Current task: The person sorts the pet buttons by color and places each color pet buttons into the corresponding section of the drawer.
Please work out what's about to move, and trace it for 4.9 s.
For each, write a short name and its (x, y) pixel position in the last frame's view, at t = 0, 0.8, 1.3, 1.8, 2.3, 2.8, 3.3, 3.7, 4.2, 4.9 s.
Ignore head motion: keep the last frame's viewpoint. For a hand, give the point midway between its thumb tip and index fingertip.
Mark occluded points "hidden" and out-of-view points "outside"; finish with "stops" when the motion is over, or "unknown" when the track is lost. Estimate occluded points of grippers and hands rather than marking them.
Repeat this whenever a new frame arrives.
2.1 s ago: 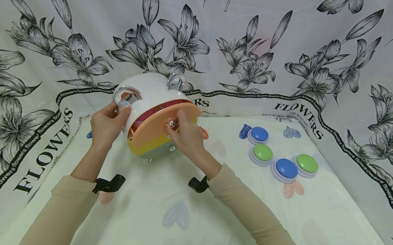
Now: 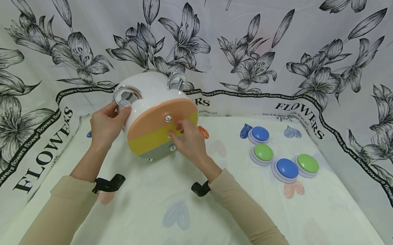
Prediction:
yellow drawer: (160, 137) (160, 138) (161, 138) (163, 139) (166, 141) (168, 143) (170, 146) (171, 148) (172, 149) (174, 150)
right hand: (169, 131) (164, 136) (165, 136) (168, 138) (171, 141) (175, 147) (178, 153) (179, 158) (181, 161) (183, 165)

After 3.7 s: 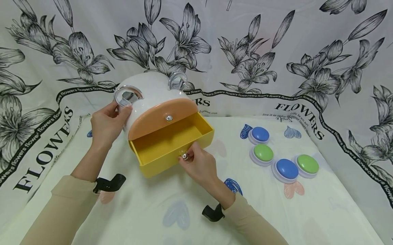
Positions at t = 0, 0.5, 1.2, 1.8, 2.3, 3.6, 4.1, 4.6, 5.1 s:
right hand: (180, 158) (181, 161) (184, 165) (186, 168) (187, 169) (216, 155) (245, 144) (259, 143) (260, 149)

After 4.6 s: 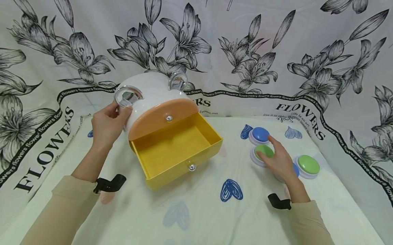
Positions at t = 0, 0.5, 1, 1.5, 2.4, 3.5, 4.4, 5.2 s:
green pet button: (262, 154) (262, 154) (262, 154) (262, 154) (259, 141) (224, 118) (187, 134) (161, 150)
right hand: (260, 144) (261, 149) (260, 153) (261, 153) (257, 139) (220, 117) (182, 133) (157, 150)

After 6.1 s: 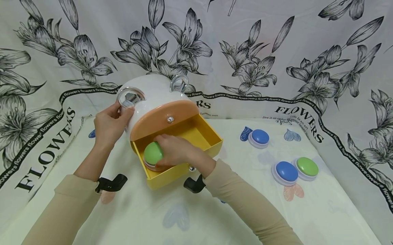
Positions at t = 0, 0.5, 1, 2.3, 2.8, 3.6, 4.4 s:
right hand: (150, 154) (150, 154) (153, 147) (223, 128) (256, 134) (301, 146) (306, 164)

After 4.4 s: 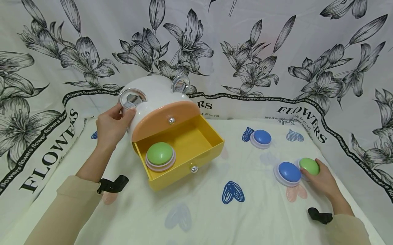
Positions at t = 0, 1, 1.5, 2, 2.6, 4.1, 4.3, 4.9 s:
green pet button: (309, 167) (311, 162) (298, 152) (280, 144) (264, 133) (204, 128) (199, 131) (189, 138)
right hand: (309, 165) (310, 158) (296, 149) (279, 141) (260, 130) (198, 126) (192, 130) (182, 138)

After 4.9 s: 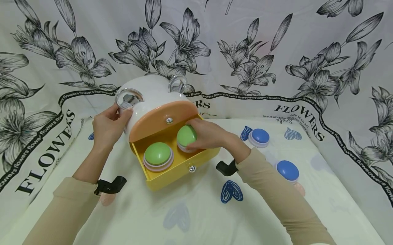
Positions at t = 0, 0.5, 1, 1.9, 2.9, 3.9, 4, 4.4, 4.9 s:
right hand: (180, 138) (177, 140) (180, 140) (175, 135) (194, 143) (190, 171) (189, 172) (186, 171) (186, 169)

